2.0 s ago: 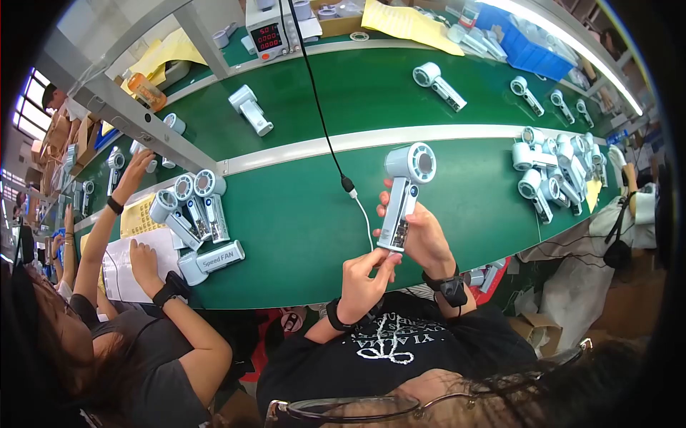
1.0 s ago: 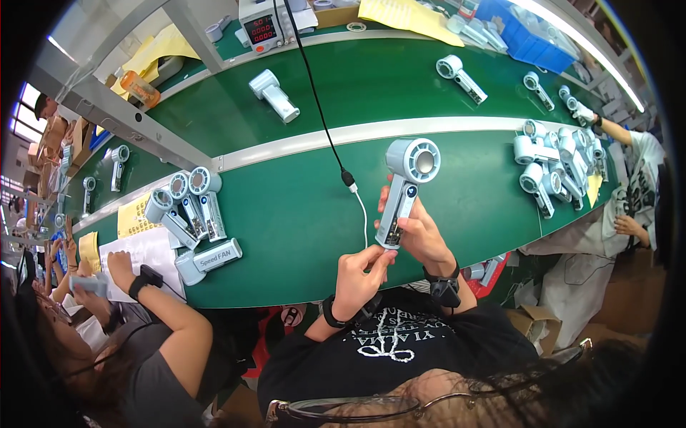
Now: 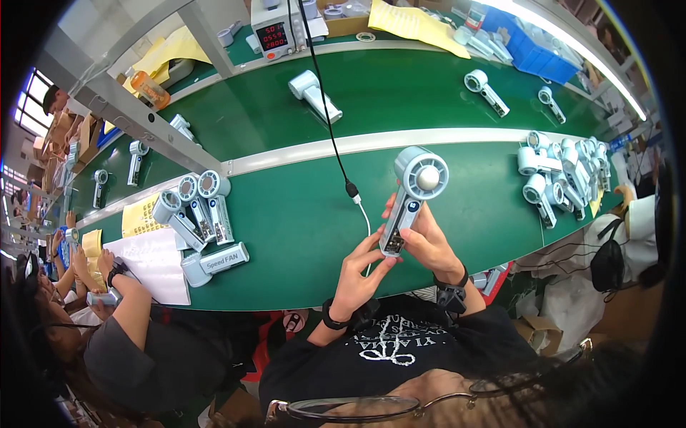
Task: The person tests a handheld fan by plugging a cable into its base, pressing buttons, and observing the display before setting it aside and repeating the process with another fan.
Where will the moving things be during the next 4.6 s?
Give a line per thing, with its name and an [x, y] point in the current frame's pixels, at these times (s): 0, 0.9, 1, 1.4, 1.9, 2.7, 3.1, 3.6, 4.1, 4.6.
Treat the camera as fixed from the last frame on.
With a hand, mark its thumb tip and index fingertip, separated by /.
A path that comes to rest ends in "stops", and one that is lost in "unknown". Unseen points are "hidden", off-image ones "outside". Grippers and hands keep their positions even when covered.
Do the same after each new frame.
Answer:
light blue handheld fan: [412, 197] [346, 190] [366, 193] [433, 235] [507, 186] [523, 92] stops
light blue handheld fan: [315, 95] [377, 143] [388, 174] [397, 174] [397, 174] [397, 174] [400, 183] [443, 186] [425, 194] [418, 192]
white charging cable with black lead: [367, 219] [360, 233] [360, 268] [367, 227] [366, 223] [360, 221] [358, 222] [366, 226] stops
left hand: [392, 259]/[395, 253] [349, 251]/[353, 250] [359, 255]/[363, 255] [388, 281]/[390, 283] [380, 278]/[379, 280] [363, 257]/[365, 267] [369, 256]/[373, 265] [395, 257]/[397, 263] [405, 258]/[406, 260] [396, 253]/[395, 263]
right hand: [402, 227]/[397, 190] [390, 176]/[387, 142] [401, 197]/[403, 160] [436, 252]/[447, 175] [525, 194]/[541, 145] [405, 158]/[417, 126] [401, 201]/[413, 175] [420, 212]/[431, 167] [425, 218]/[405, 181] [401, 227]/[403, 177]

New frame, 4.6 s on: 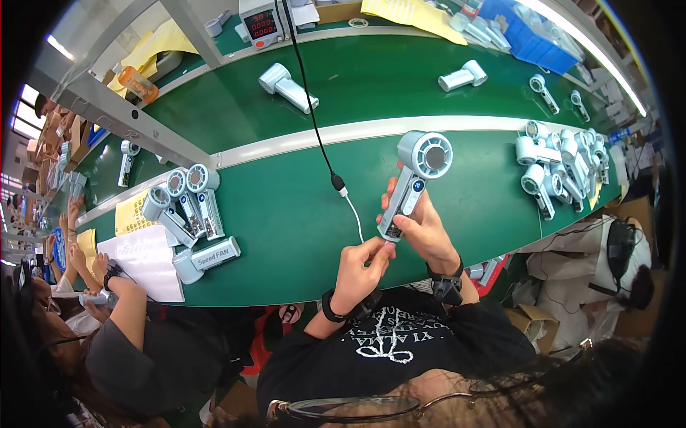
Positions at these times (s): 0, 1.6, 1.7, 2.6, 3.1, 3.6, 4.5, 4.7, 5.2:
light blue handheld fan: [414, 183] [407, 176] [410, 177] [422, 77] [377, 67] [457, 71] stops
light blue handheld fan: [288, 88] [288, 88] [288, 88] [288, 88] [288, 88] [443, 107] [441, 190] [439, 192] [432, 186]
left hand: [390, 245]/[390, 256] [387, 246]/[387, 256] [388, 246]/[389, 256] [388, 251]/[390, 262] [375, 244]/[379, 251] [391, 241]/[397, 246] [399, 250]/[402, 262] [399, 255]/[403, 266] [395, 252]/[393, 247]
right hand: [395, 219]/[398, 166] [385, 220]/[392, 176] [386, 220]/[392, 176] [401, 114]/[417, 79] [379, 77]/[391, 53] [450, 118]/[422, 106] [407, 218]/[406, 178] [401, 230]/[405, 179] [400, 224]/[403, 175]

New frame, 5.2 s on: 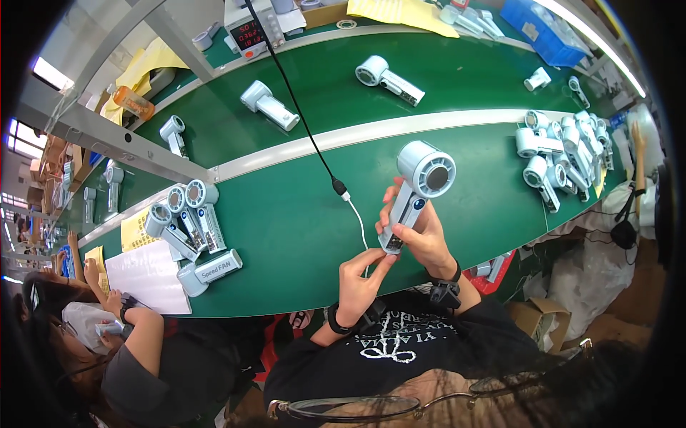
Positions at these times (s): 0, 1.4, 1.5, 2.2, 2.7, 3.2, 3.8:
light blue handheld fan: [415, 195] [336, 65] [473, 70] stops
light blue handheld fan: [269, 105] [269, 105] [269, 105] [380, 146] [432, 197] [413, 196] [410, 206]
left hand: [391, 257]/[390, 251] [370, 252]/[371, 246] [366, 251]/[367, 245] [377, 252]/[379, 248] [399, 259]/[402, 254] [403, 255]/[407, 252] [395, 258]/[400, 261]
right hand: [393, 229]/[395, 179] [352, 76]/[364, 47] [335, 81]/[343, 52] [392, 148]/[364, 140] [426, 208]/[408, 168] [417, 205]/[396, 172] [400, 224]/[396, 174]

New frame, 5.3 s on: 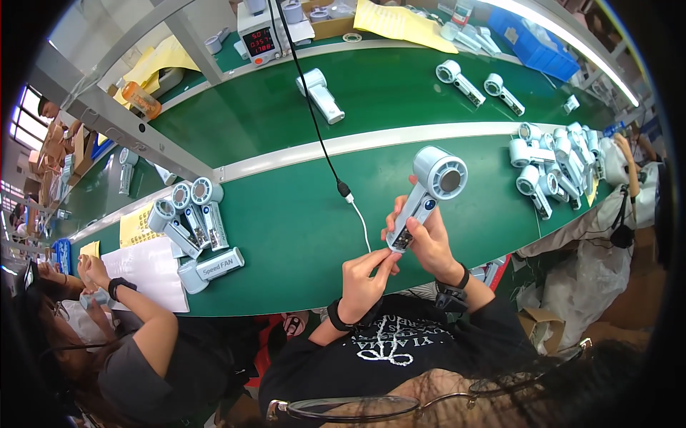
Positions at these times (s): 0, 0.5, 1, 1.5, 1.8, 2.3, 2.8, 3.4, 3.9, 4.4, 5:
light blue handheld fan: [424, 197] [387, 71] [466, 83] stops
light blue handheld fan: [319, 95] [319, 95] [344, 79] [384, 185] [410, 203] [421, 199] [437, 200] [435, 202] [419, 202] [424, 104] [366, 87]
left hand: [393, 255]/[393, 253] [379, 253]/[381, 249] [368, 248]/[369, 246] [390, 254]/[399, 252] [397, 257]/[404, 259] [393, 255]/[402, 260] [400, 257]/[407, 256] [404, 263]/[409, 262] [401, 266]/[398, 259] [383, 264]/[382, 258] [359, 264]/[361, 257]
right hand: [412, 216]/[412, 176] [398, 93]/[408, 74] [349, 97]/[359, 82] [407, 189]/[382, 174] [411, 213]/[397, 184] [394, 224]/[398, 188] [407, 219]/[409, 182] [409, 224]/[408, 188] [404, 225]/[402, 187] [421, 130]/[428, 99] [294, 113]/[316, 104]

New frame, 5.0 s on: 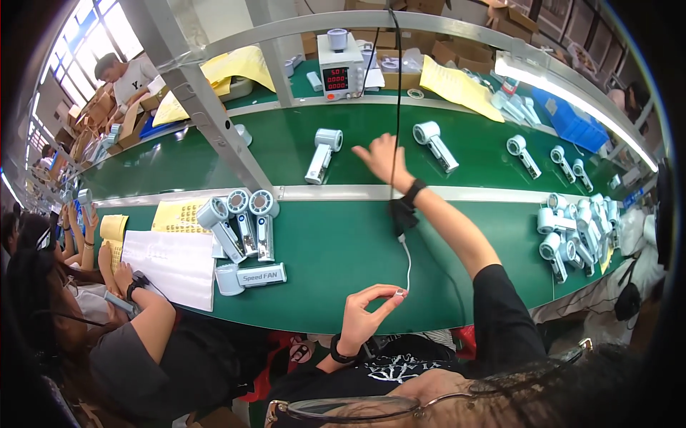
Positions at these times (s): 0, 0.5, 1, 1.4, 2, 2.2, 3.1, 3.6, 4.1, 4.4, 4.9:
light blue handheld fan: [323, 154] [333, 152] [464, 227] [475, 238] [478, 246] [480, 247] [469, 243] [464, 241] [463, 149] [434, 139] [463, 148]
light blue handheld fan: [243, 135] [243, 135] [243, 135] [243, 135] [243, 135] [243, 135] [243, 135] [243, 135] [243, 135] [243, 135] [372, 144]
white charging cable with black lead: [408, 261] [347, 260] [372, 268] [381, 270] [378, 272] [380, 272] [377, 268] [376, 269] [375, 267] stops
left hand: [398, 298]/[401, 293] [375, 293]/[379, 289] [426, 293]/[427, 288] [435, 292]/[433, 286] [424, 295]/[424, 291] [426, 295]/[425, 291] [422, 293]/[422, 288] [422, 296]/[422, 294] [412, 295]/[410, 291] [398, 292]/[396, 288] [388, 293]/[388, 288]
right hand: [357, 153]/[377, 149] [338, 172]/[350, 149] [456, 236]/[442, 215] [464, 253]/[446, 230] [439, 268]/[454, 241] [437, 272]/[456, 243] unknown

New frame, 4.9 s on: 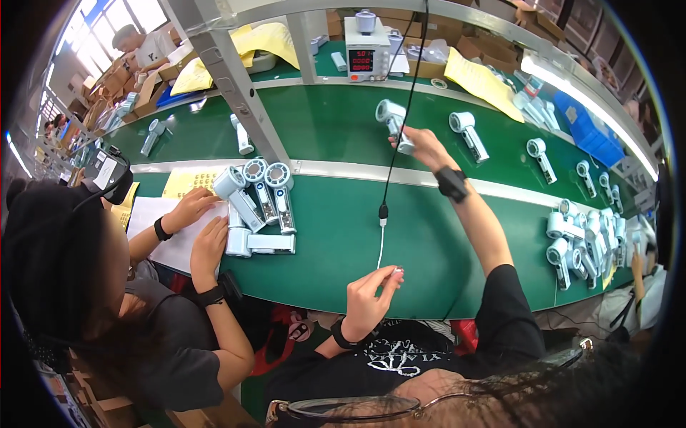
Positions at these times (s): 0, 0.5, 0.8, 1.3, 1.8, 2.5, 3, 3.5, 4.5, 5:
light blue handheld fan: [394, 124] [483, 216] [479, 228] [475, 231] [480, 231] [475, 233] [475, 234] [471, 135] stops
light blue handheld fan: [241, 135] [241, 135] [241, 135] [241, 135] [241, 135] [241, 135] [241, 135] [241, 135] [389, 135] [497, 221]
white charging cable with black lead: [382, 246] [395, 250] [406, 249] [402, 247] [405, 249] [404, 249] [401, 248] [401, 244] [366, 240] [391, 249]
left hand: [396, 274]/[396, 269] [437, 279]/[438, 278] [440, 283]/[441, 281] [427, 282]/[430, 284] [431, 284]/[434, 286] [431, 284]/[432, 285] [430, 281]/[425, 280] [407, 275]/[407, 274] [388, 271]/[389, 269] [440, 279]/[440, 274]
right hand: [400, 130]/[405, 124] [462, 234]/[446, 208] [462, 246]/[444, 217] [435, 255]/[448, 220] [441, 256]/[455, 216] [441, 255]/[455, 224] [464, 241]/[460, 218] [468, 153]/[483, 131] [395, 163]/[402, 138] [470, 233]/[458, 218]

